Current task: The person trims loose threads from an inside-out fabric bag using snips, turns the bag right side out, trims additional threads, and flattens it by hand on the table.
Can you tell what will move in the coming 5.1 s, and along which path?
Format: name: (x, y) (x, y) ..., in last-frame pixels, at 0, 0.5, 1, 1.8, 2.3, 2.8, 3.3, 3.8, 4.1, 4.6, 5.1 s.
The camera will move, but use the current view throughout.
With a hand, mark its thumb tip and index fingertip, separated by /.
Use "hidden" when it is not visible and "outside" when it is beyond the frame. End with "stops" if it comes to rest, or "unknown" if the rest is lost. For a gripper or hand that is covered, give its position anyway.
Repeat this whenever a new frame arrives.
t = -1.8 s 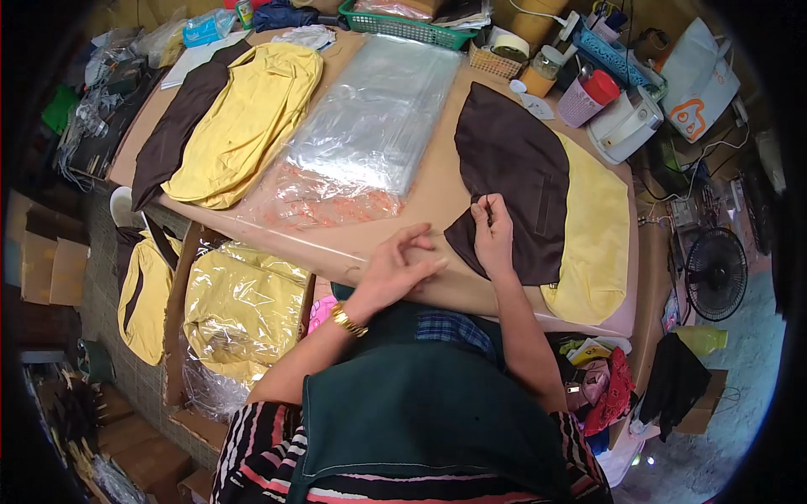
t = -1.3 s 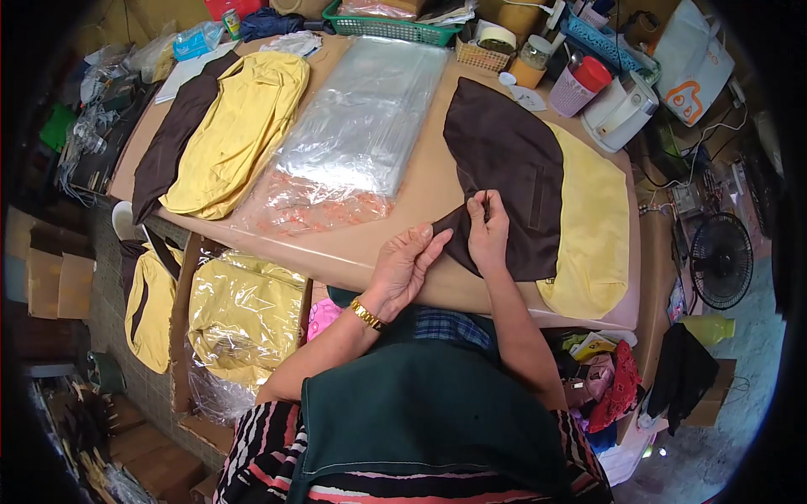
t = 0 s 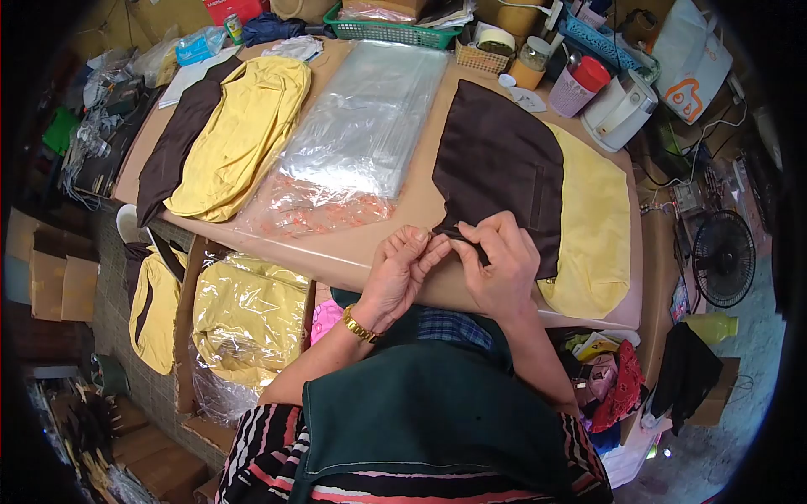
yellow fabric bag with dark brown lining: (535, 197) (533, 196) (533, 195) (508, 202) (499, 203) (494, 203) (505, 199) (510, 202) stops
black thread snips: (472, 244) (445, 238) (478, 256) (468, 253) (465, 251) (415, 298) (457, 266) (469, 257) (478, 255) (462, 263) (469, 254)
left hand: (420, 229)/(427, 236) (422, 231)/(428, 240) (416, 235)/(425, 245) (355, 254)/(361, 266) (382, 272)/(378, 283) (393, 277)/(389, 286) (421, 260)/(422, 241) (411, 248)/(413, 257) (375, 230)/(382, 246) (410, 242)/(415, 249) (411, 248)/(415, 239)
right hand: (459, 241)/(465, 231) (459, 242)/(457, 236) (441, 265)/(461, 231) (455, 247)/(465, 228) (455, 250)/(461, 232) (410, 295)/(414, 273) (432, 257)/(436, 270) (442, 250)/(447, 269) (452, 246)/(457, 267) (437, 254)/(443, 264) (445, 247)/(447, 261)

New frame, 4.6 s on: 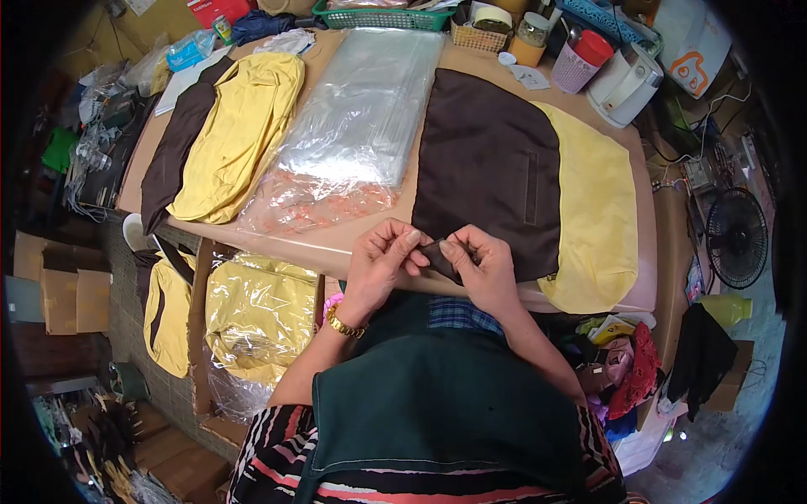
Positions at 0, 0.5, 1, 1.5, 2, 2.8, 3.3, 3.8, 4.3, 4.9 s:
yellow fabric bag with dark brown lining: (521, 186) (522, 186) (521, 186) (520, 187) (517, 188) (519, 220) (520, 237) (365, 53) (406, 161) (426, 170)
black thread snips: (469, 251) (476, 241) (471, 246) (462, 258) (449, 254) (451, 159) (450, 115) (518, 123) (570, 134) (560, 144)
left hand: (414, 231)/(420, 238) (415, 238)/(419, 228) (383, 226)/(390, 235) (408, 239)/(416, 242) (407, 263)/(395, 281) (367, 326)/(356, 329) (439, 137)/(403, 102) (115, 178)/(102, 168) (386, 304)/(378, 258) (431, 293)/(429, 245)
right hand: (443, 242)/(449, 253) (450, 234)/(453, 249) (446, 240)/(449, 249) (434, 251)/(441, 256) (435, 256)/(438, 238) (493, 259)/(492, 236) (444, 122)/(448, 106) outside (552, 138)/(558, 133) (551, 243)/(561, 236)

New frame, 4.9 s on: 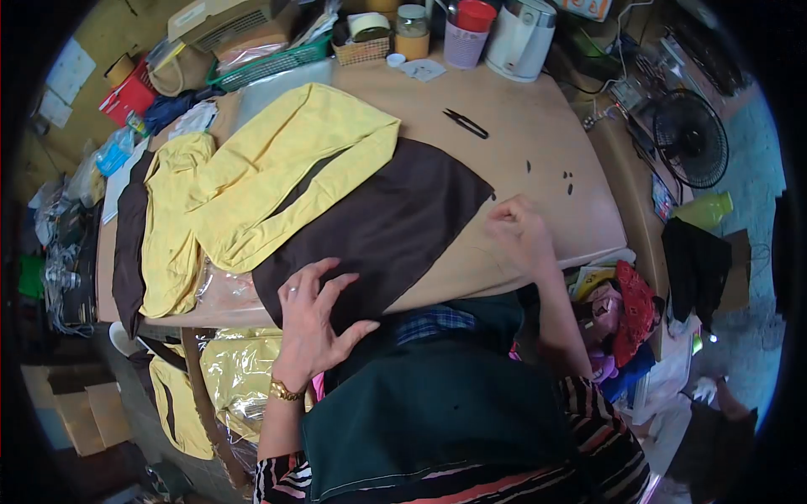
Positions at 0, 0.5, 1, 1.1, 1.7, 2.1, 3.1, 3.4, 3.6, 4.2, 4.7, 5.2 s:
yellow fabric bag with dark brown lining: (343, 202) (342, 203) (341, 204) (340, 204) (347, 199) (323, 202) (329, 214) (349, 219) (321, 209) (348, 227) (352, 232) (343, 127)
right hand: (485, 226)/(494, 215) (512, 279)/(517, 278) (465, 206)/(468, 211) (468, 201)/(469, 205) (559, 333)/(560, 341) (535, 339)/(534, 306) (429, 276)/(422, 259) (421, 246)/(419, 228) (441, 262)/(429, 237) (436, 279)/(446, 265) (466, 287)/(472, 265) (367, 237)/(355, 210)

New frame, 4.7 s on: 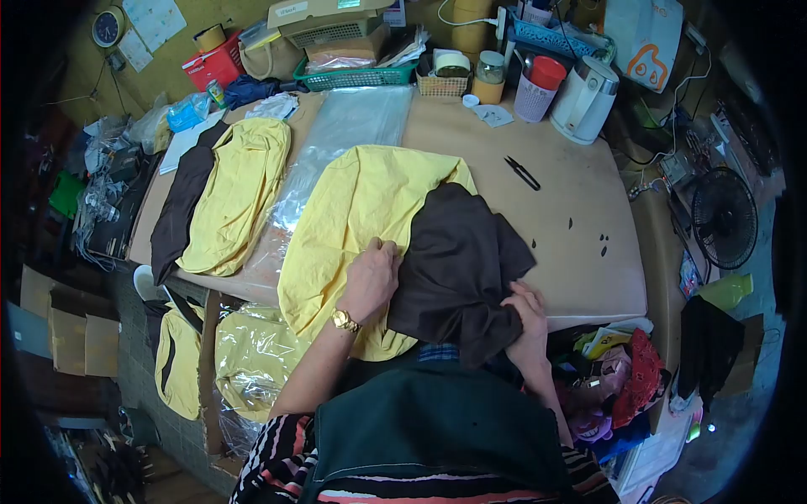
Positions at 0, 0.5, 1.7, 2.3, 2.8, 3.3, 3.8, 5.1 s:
yellow fabric bag with dark brown lining: (401, 247) (419, 152) (450, 141) (417, 235) (447, 309) (422, 237) (424, 252) (436, 227)
left hand: (396, 260)/(389, 255) (476, 279)/(481, 268) (467, 307)/(476, 284) (338, 225)/(336, 225) (320, 330)/(325, 305) (395, 309)/(394, 268) (429, 281)/(436, 263) (371, 279)/(350, 259)
right hand: (493, 318)/(503, 299) (419, 251)/(414, 225) (444, 211)/(447, 188) (490, 264)/(485, 234) (494, 284)/(513, 271) (455, 290)/(456, 281) (431, 331)/(437, 306) (560, 204)/(541, 202)

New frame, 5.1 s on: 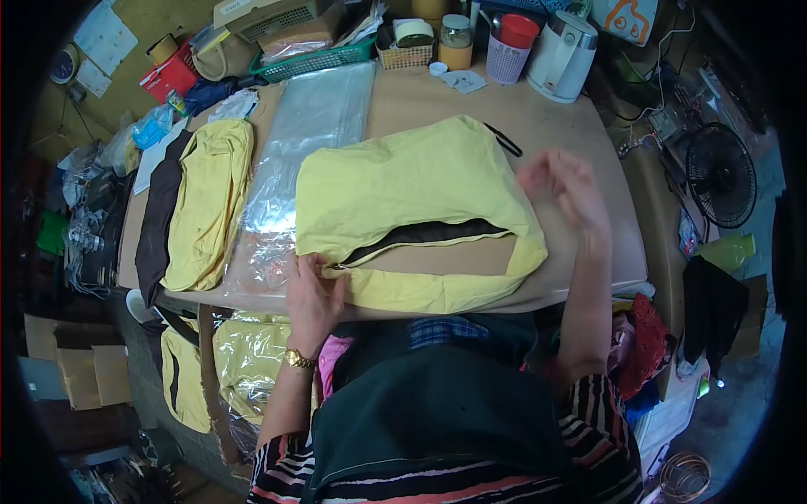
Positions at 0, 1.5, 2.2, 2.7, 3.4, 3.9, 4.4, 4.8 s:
yellow fabric bag with dark brown lining: (414, 208) (428, 196) (397, 205) (404, 200) (378, 178) (406, 170) stops
left hand: (348, 276)/(322, 258) (377, 288)/(370, 297) (305, 278)/(301, 282) (358, 297)/(350, 268) (323, 273)/(317, 248) (471, 274)/(464, 267) (483, 318)/(481, 315) (461, 312)/(458, 309)
right hand: (544, 173)/(523, 172) (393, 289)/(388, 276) (520, 219)/(525, 211) (364, 257)/(372, 259) (465, 191)/(473, 184) (501, 184)/(513, 191) (481, 182)/(488, 197) (493, 171)/(492, 189)

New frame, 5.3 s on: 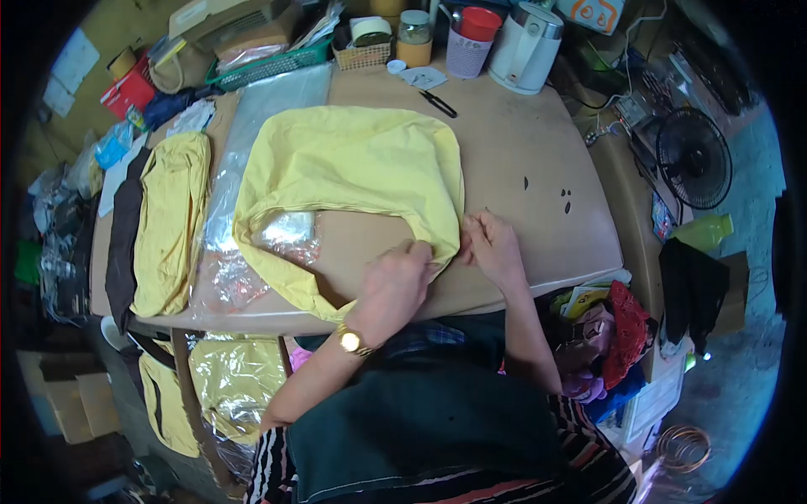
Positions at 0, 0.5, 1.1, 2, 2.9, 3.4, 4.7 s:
yellow fabric bag with dark brown lining: (353, 183) (359, 177) (361, 187) (343, 182) (338, 182) (339, 180) (358, 164)
left hand: (435, 268)/(422, 257) (396, 255)/(378, 270) (407, 244)/(379, 255) (394, 235)/(371, 242) (418, 252)/(388, 246) (409, 230)/(381, 236) (397, 237)/(381, 238)
right hand: (465, 218)/(461, 236) (436, 226)/(433, 234) (411, 216)/(423, 210) (462, 179)/(468, 184) (431, 212)/(417, 227) (421, 220)/(412, 225) (397, 255)/(385, 248)

